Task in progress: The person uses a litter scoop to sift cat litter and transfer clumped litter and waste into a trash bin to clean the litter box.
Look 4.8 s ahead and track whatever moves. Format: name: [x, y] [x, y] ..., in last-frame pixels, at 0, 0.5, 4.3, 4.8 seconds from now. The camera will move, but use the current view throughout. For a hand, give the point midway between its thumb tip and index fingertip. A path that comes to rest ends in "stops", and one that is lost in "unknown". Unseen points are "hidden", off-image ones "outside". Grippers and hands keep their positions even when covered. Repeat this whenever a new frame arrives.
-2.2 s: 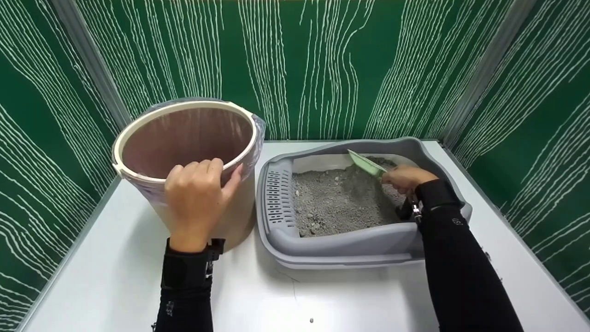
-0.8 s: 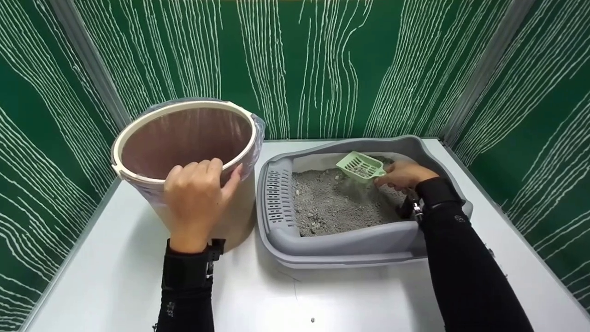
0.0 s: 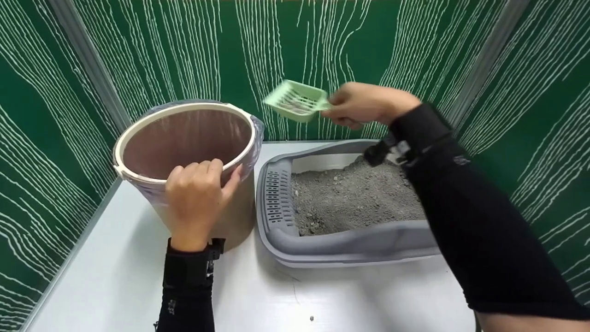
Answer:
light green slotted litter scoop: [297, 101] [229, 104] hidden hidden
right hand: [340, 121] [271, 119] unknown

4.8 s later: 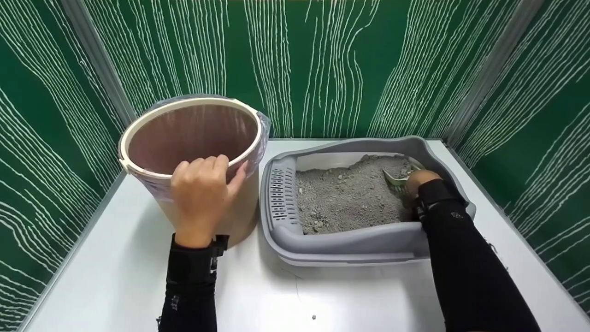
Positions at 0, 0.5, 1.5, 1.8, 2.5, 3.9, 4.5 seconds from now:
light green slotted litter scoop: hidden [394, 168] [373, 165] [368, 163] [364, 168] [357, 156] [267, 103]

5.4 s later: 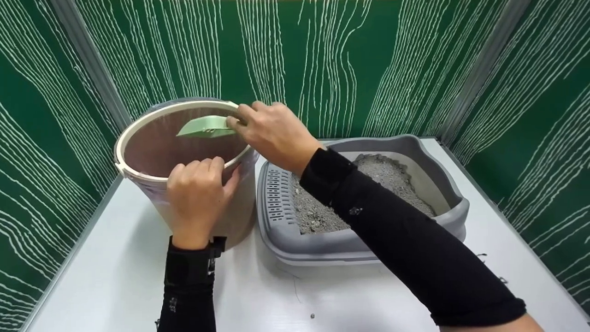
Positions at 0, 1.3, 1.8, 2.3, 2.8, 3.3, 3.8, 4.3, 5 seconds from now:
light green slotted litter scoop: [206, 127] [405, 215] [390, 204] [386, 190] [382, 187] [372, 177] [374, 172] [382, 164] [373, 163]
right hand: [255, 120] [429, 195] [415, 185] [408, 174] [413, 191] [408, 185] [405, 185] [404, 184] [396, 188]

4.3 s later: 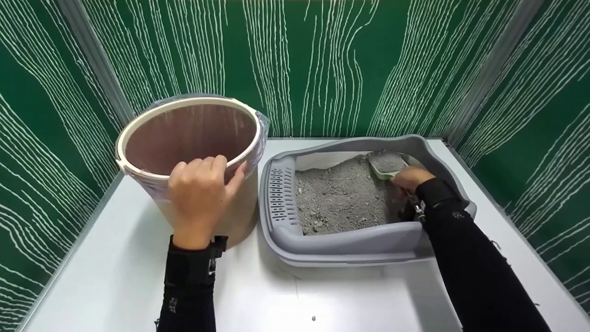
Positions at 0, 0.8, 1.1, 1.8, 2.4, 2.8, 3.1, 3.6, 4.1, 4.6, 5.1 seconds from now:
light green slotted litter scoop: [387, 165] [378, 164] [367, 164] [365, 166] [360, 163] [359, 163] [360, 162] [356, 163] [343, 136] [255, 108] [206, 130]
right hand: [409, 186] [401, 190] [393, 178] [392, 184] [388, 175] [388, 179] [388, 181] [385, 182] [379, 150] [301, 128] [262, 122]

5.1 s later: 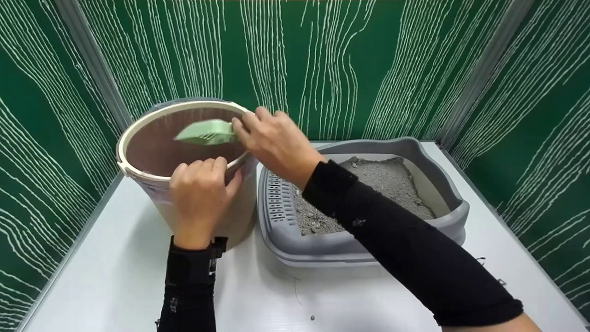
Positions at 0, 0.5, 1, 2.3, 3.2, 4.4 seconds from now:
light green slotted litter scoop: [206, 133] [262, 83] [377, 187] [373, 214] [353, 182] [355, 181]
right hand: [261, 125] [306, 104] [395, 182] [401, 194] [385, 174] [379, 190]

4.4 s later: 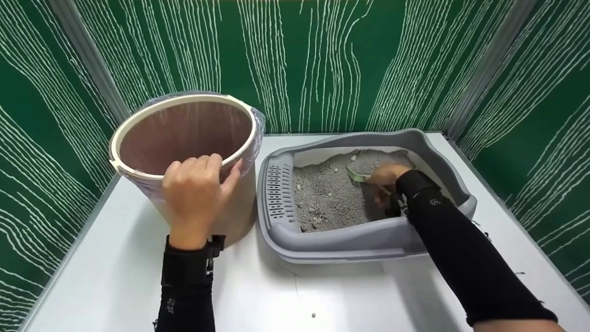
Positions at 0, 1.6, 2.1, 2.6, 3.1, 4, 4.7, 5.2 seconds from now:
light green slotted litter scoop: [358, 175] [359, 164] [354, 163] [352, 165] [346, 163] [345, 160] [346, 165] [342, 166]
right hand: [382, 185] [381, 186] [382, 181] [381, 178] [375, 180] [377, 178] [378, 182] [372, 179]

